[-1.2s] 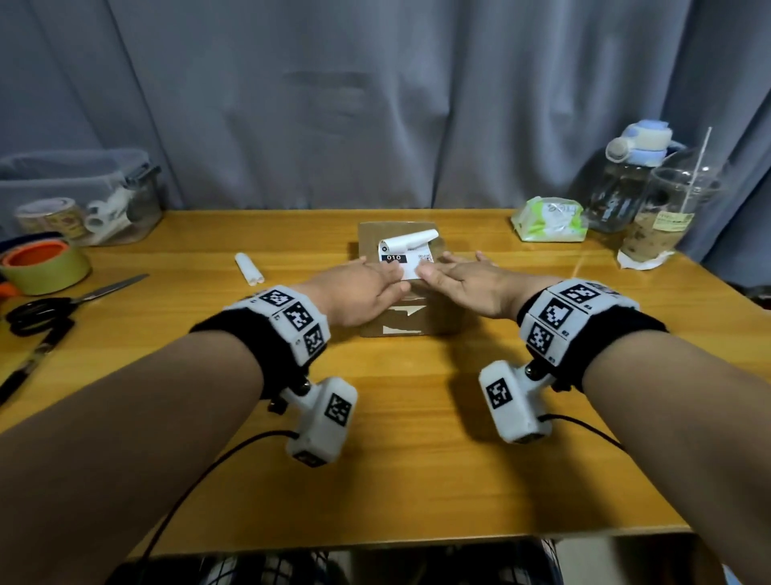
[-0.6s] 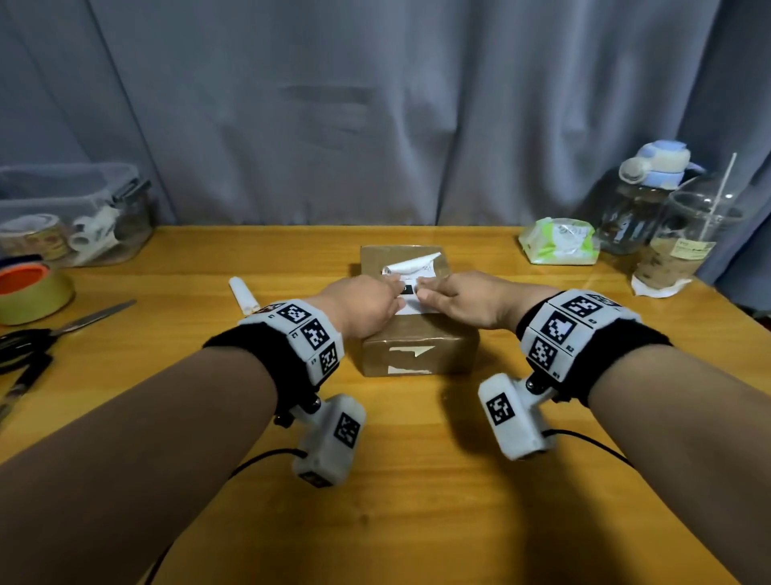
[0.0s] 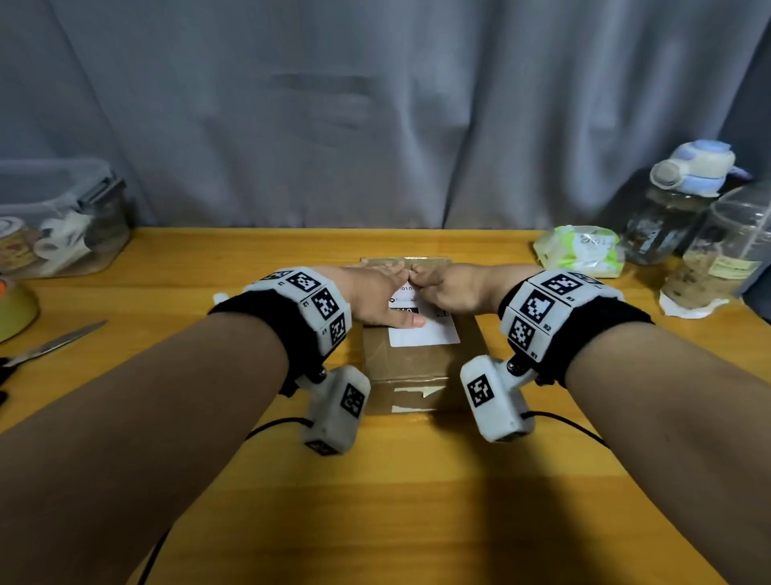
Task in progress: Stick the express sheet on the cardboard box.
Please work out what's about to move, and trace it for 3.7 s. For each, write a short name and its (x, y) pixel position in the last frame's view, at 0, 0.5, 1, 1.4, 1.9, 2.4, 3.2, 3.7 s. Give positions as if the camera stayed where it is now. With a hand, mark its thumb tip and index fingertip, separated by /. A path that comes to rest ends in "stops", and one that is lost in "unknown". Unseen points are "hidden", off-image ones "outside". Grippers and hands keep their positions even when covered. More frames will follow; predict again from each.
left hand: (420, 320)/(405, 267) (407, 283)/(390, 240) (385, 285)/(369, 259) (372, 292)/(373, 269) (369, 293)/(364, 267) (410, 293)/(399, 267) (411, 336)/(404, 298) (414, 316)/(397, 278)
right hand: (423, 293)/(414, 284) (415, 270)/(423, 242) (441, 290)/(451, 261) (368, 293)/(384, 267) (412, 299)/(426, 270) (413, 293)/(415, 269) (431, 326)/(428, 295) (424, 313)/(430, 285)

